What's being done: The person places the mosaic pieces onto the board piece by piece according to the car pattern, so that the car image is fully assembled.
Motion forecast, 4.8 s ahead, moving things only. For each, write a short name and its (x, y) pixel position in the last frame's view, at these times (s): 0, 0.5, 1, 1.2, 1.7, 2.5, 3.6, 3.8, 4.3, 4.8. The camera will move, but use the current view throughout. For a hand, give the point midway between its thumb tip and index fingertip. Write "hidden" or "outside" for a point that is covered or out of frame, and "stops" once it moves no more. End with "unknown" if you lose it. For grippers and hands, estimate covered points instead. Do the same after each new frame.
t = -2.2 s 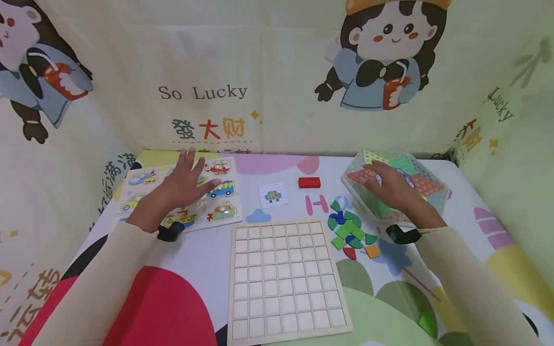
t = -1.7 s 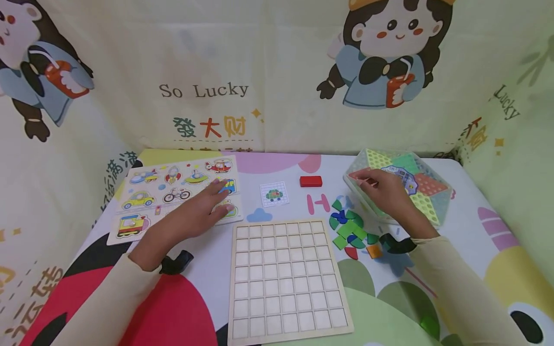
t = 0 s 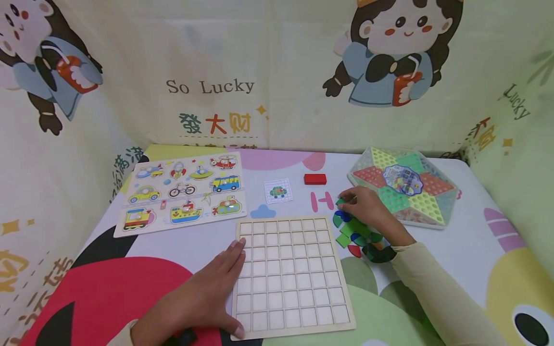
dark green quarter-circle tile: (340, 202) (340, 201) (341, 199) (339, 197) (331, 199) (310, 214) (286, 237) (278, 248) (273, 253) (272, 254)
right hand: (340, 203) (341, 203) (339, 197) (337, 195) (331, 199) (312, 215) (285, 239) (277, 249) (271, 254) (270, 256)

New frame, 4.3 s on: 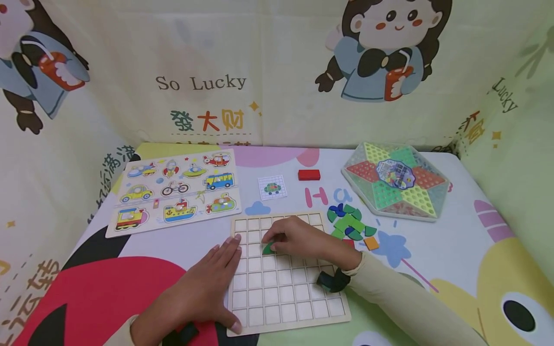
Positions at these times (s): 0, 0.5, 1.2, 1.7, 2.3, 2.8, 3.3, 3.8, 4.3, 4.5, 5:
right hand: (266, 250) (265, 252) (268, 248) (281, 238) (308, 224) (326, 226) (351, 220) (362, 219) (360, 225) (360, 227) (361, 230)

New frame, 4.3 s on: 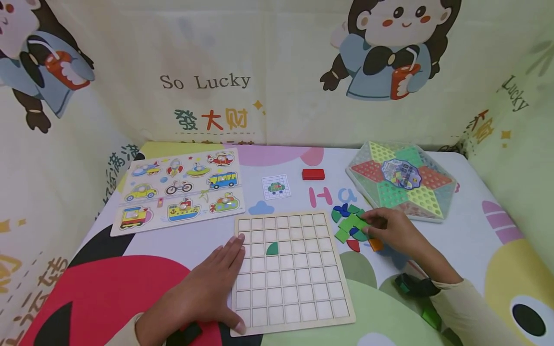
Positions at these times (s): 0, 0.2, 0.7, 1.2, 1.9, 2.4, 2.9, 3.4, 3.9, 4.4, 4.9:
light green square tile: (362, 225) (362, 225) (362, 226) (362, 227) (361, 220) (349, 220) (329, 227) (314, 231) (301, 236) (289, 244) (282, 247)
right hand: (365, 226) (365, 227) (366, 230) (364, 230) (362, 221) (349, 221) (330, 226) (313, 231) (301, 236) (287, 244) (279, 247)

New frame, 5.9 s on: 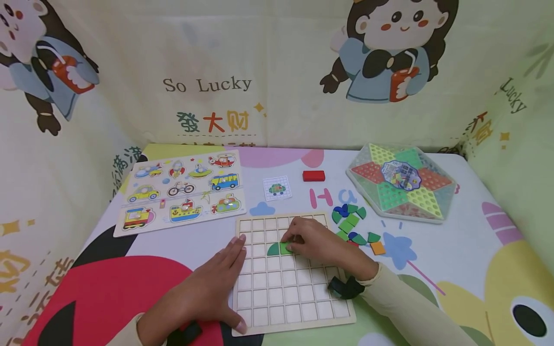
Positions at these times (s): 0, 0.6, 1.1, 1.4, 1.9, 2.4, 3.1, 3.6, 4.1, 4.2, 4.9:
right hand: (283, 248) (291, 236) (311, 228) (329, 222) (349, 216) (364, 210) (364, 210) (361, 214) stops

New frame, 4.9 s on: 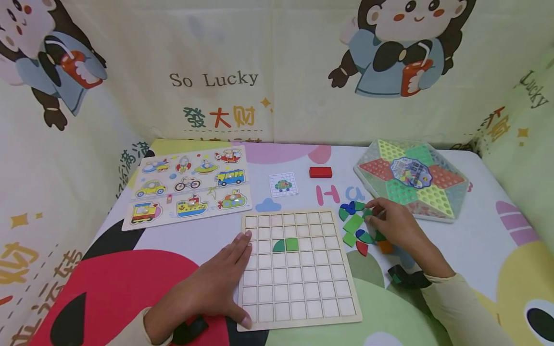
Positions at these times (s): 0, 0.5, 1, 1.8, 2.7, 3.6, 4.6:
dark green quarter-circle tile: (367, 212) (367, 210) (360, 212) (334, 220) (310, 234) (303, 243) (305, 244)
right hand: (369, 214) (370, 210) (360, 211) (335, 221) (311, 235) (301, 243) (302, 239)

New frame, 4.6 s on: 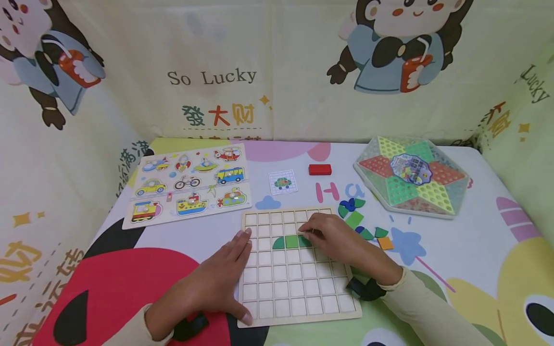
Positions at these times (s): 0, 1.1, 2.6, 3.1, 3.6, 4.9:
dark green quarter-circle tile: (359, 203) hidden (359, 202) (358, 203) (359, 202) (340, 200)
right hand: (301, 236) (340, 207) (357, 204) (357, 208) (359, 203) (341, 202)

